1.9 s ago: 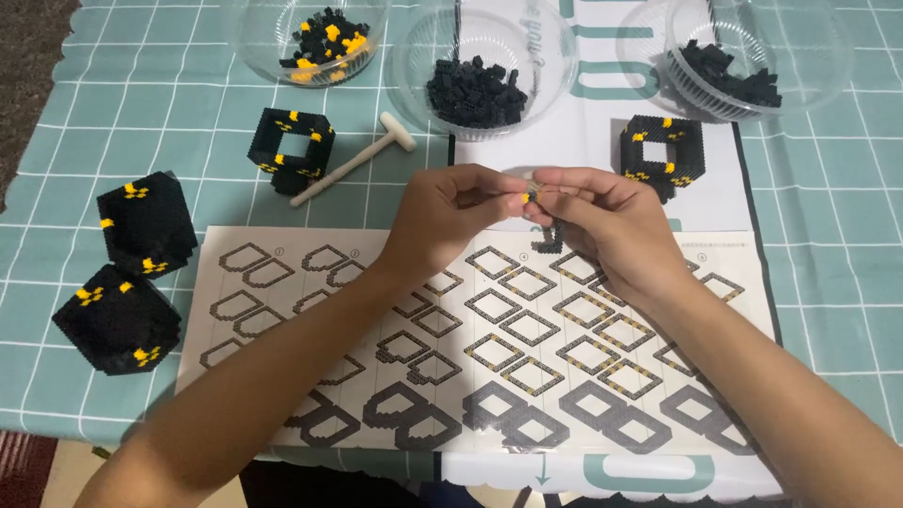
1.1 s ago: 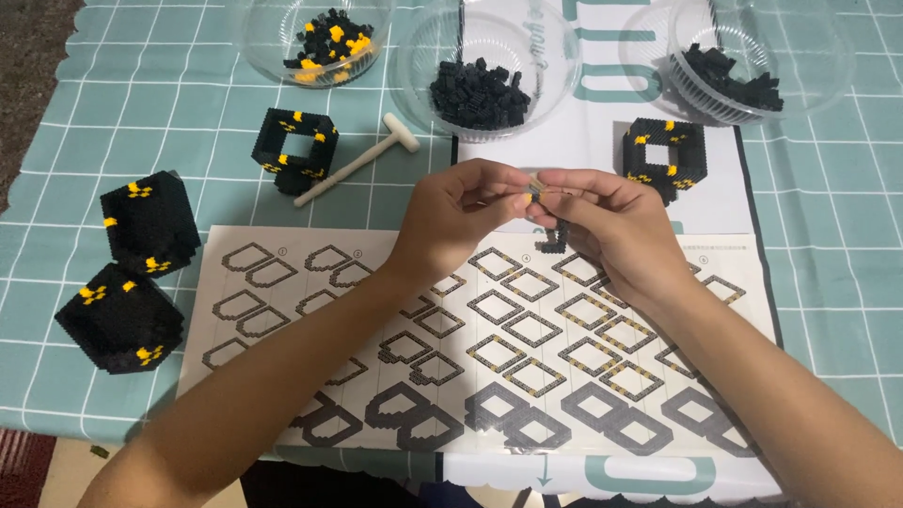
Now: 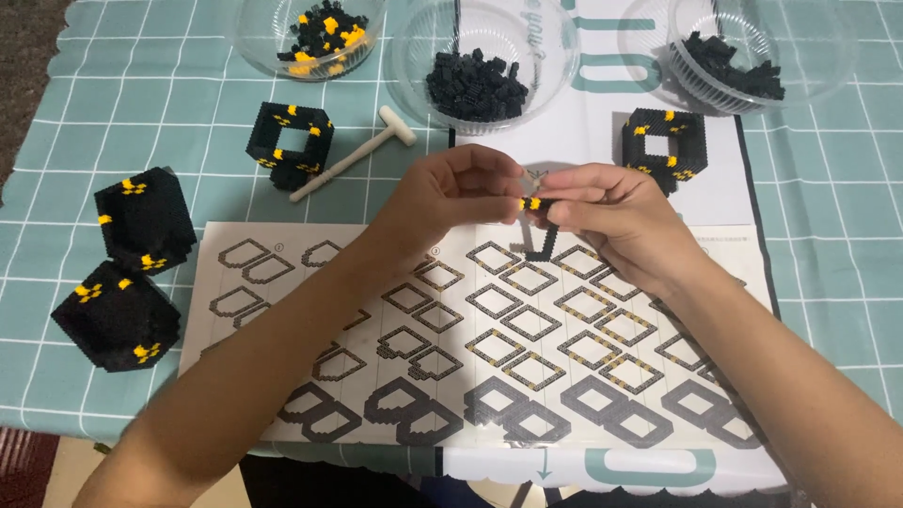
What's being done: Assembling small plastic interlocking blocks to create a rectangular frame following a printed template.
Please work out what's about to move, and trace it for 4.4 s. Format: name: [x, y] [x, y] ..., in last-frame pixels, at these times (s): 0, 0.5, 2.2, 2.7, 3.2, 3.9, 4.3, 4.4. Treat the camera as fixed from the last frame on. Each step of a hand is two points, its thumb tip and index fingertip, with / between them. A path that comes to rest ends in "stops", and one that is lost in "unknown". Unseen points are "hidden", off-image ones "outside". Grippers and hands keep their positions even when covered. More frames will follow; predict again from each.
left hand: [515, 211]/[518, 172] [513, 215]/[509, 180] outside unknown
right hand: [553, 212]/[544, 182] [557, 219]/[545, 185] [544, 211]/[533, 191] [547, 195]/[531, 177] [547, 193]/[532, 177] [541, 212]/[528, 176] [541, 225]/[523, 168] [539, 226]/[522, 167]

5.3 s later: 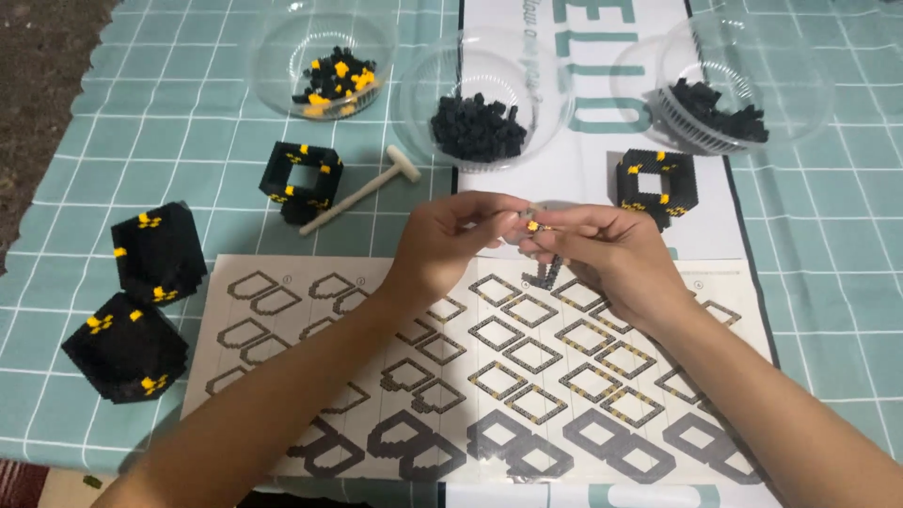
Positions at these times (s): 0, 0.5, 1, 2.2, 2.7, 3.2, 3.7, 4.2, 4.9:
left hand: [511, 217]/[521, 202] [511, 216]/[520, 202] [516, 223]/[527, 211] [517, 226]/[525, 221] [515, 228]/[518, 221] [517, 225]/[511, 210] [520, 235]/[518, 203] [519, 248]/[508, 213] [510, 223]/[505, 203]
right hand: [541, 236]/[527, 219] [547, 239]/[538, 216] [545, 238]/[539, 212] [543, 238]/[541, 211] [543, 237]/[540, 212] [545, 237]/[539, 211] [544, 239]/[543, 209] [537, 247]/[537, 216] [541, 234]/[533, 218]

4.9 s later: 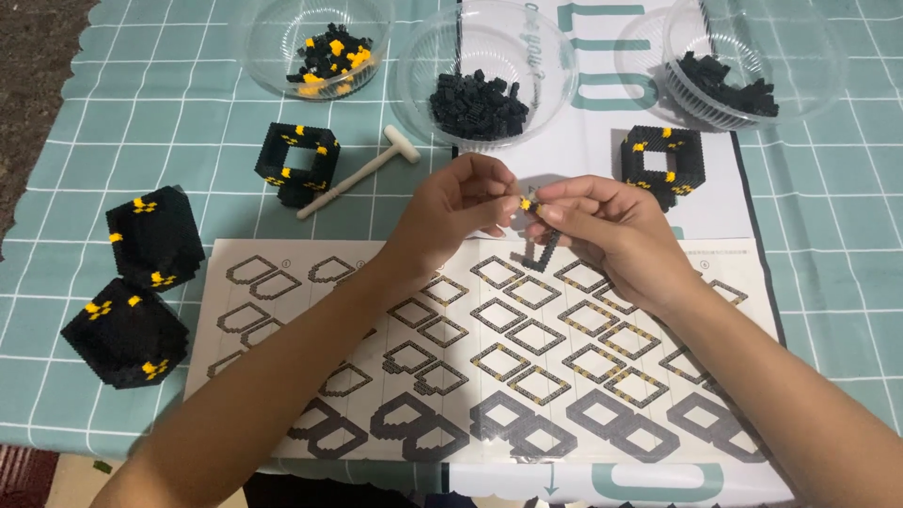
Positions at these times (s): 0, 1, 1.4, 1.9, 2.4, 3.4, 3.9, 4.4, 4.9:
partial black and yellow block frame: [545, 236] [543, 235] [541, 237] [549, 235] [552, 236] [554, 236] [560, 225] [553, 232] [553, 233]
tiny black block: hidden [522, 202] [526, 202] [531, 201] [533, 202] [535, 202] [538, 189] hidden hidden
left hand: [513, 203]/[508, 183] [515, 206]/[511, 185] [513, 204]/[513, 184] outside/[298, 0] [291, 39]/[316, 19] [496, 59]/[524, 62] [504, 48]/[538, 42] [524, 174]/[536, 157] [512, 195]/[521, 180]
right hand: [545, 214]/[536, 198] [568, 185]/[543, 189] [548, 210]/[534, 190] [555, 216]/[534, 195] [555, 214]/[534, 195] [555, 214]/[534, 196] [564, 201]/[547, 180] [552, 212]/[533, 186] [549, 212]/[531, 195]

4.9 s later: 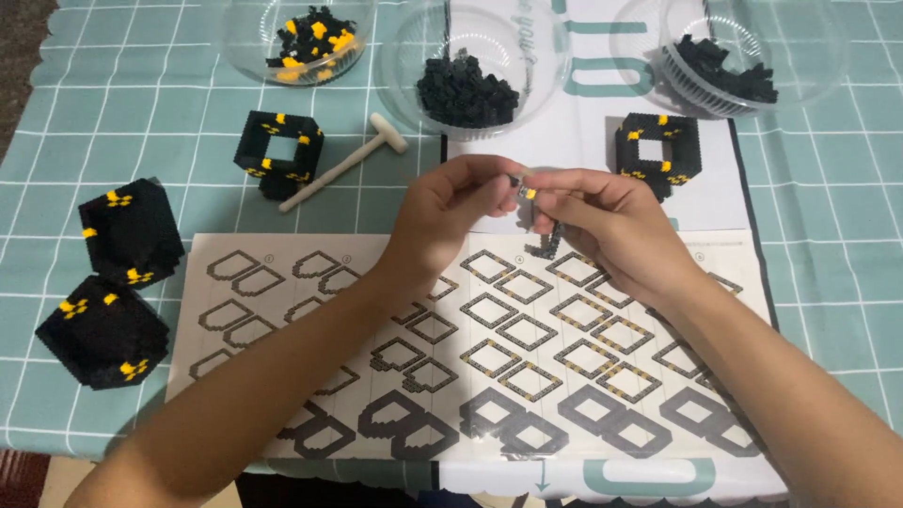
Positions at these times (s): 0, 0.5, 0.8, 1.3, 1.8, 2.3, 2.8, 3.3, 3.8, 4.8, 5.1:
small black block: [515, 182] [523, 189] [523, 191] [526, 191] [523, 195] [524, 195] [525, 198] [526, 198] [526, 200] [524, 209] [527, 201]
left hand: [505, 185]/[514, 170] [510, 190]/[518, 174] [510, 192]/[518, 175] [513, 195]/[520, 179] [514, 193]/[520, 183] [514, 196]/[518, 186] [515, 195]/[519, 190] [518, 199]/[522, 194] [515, 205]/[522, 189] [511, 208]/[512, 187] [518, 200]/[513, 174]

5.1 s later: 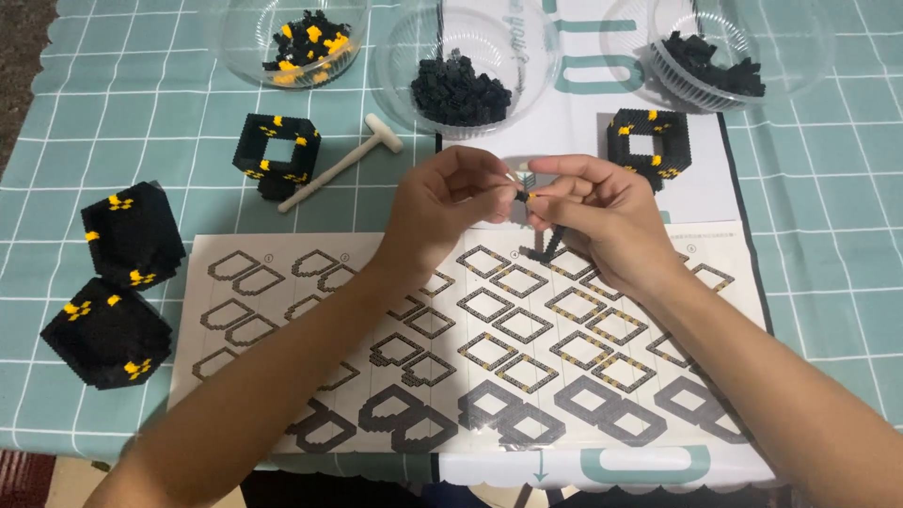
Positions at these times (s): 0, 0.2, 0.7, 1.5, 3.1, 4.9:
partial black and yellow block frame: [549, 227] [550, 227] [550, 227] [551, 228] [552, 219] [567, 202]
small black block: [521, 196] [521, 195] [522, 195] [524, 196] [520, 195] [521, 29]
left hand: [511, 195]/[505, 170] [508, 192]/[505, 170] [509, 192]/[507, 173] [505, 190]/[502, 174] [514, 203]/[512, 168] [460, 7]/[490, 26]
right hand: [535, 206]/[529, 168] [535, 210]/[533, 171] [539, 205]/[534, 171] [539, 204]/[534, 173] [547, 191]/[539, 164] [546, 186]/[522, 178]

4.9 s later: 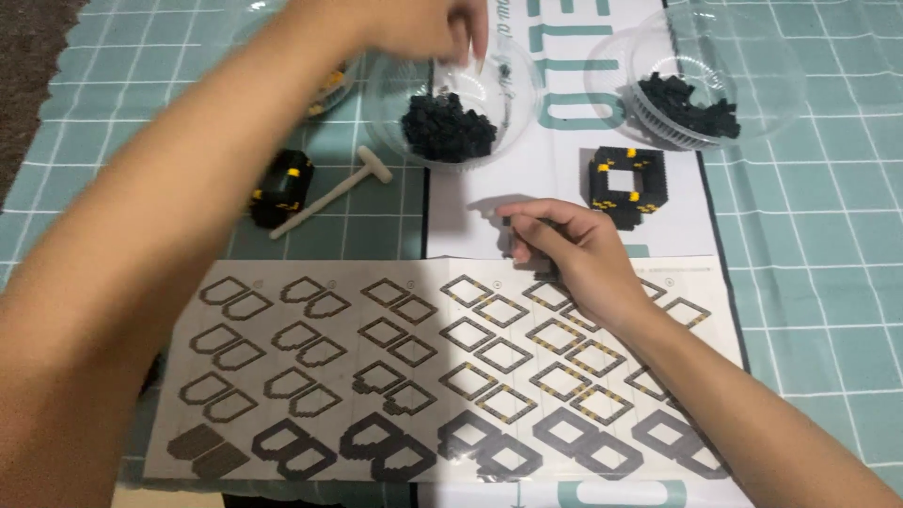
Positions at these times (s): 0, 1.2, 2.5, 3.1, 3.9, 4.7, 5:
partial black and yellow block frame: [539, 240] [526, 251] [523, 254] [521, 254] [526, 258] [523, 255] [509, 255]
small black block: hidden hidden [483, 210] [501, 221] [502, 222] [494, 219] [491, 218]
left hand: [442, 53]/[471, 70] [489, 111]/[515, 106] [490, 216]/[494, 198] [491, 221]/[495, 204] [492, 222]/[494, 212] [492, 221]/[494, 204] [485, 212]/[482, 194]
right hand: [519, 224]/[497, 216] [522, 225]/[508, 207] [516, 227]/[504, 208] [513, 228]/[504, 208] [513, 232]/[507, 206] [518, 219]/[513, 205] [519, 214]/[501, 209]

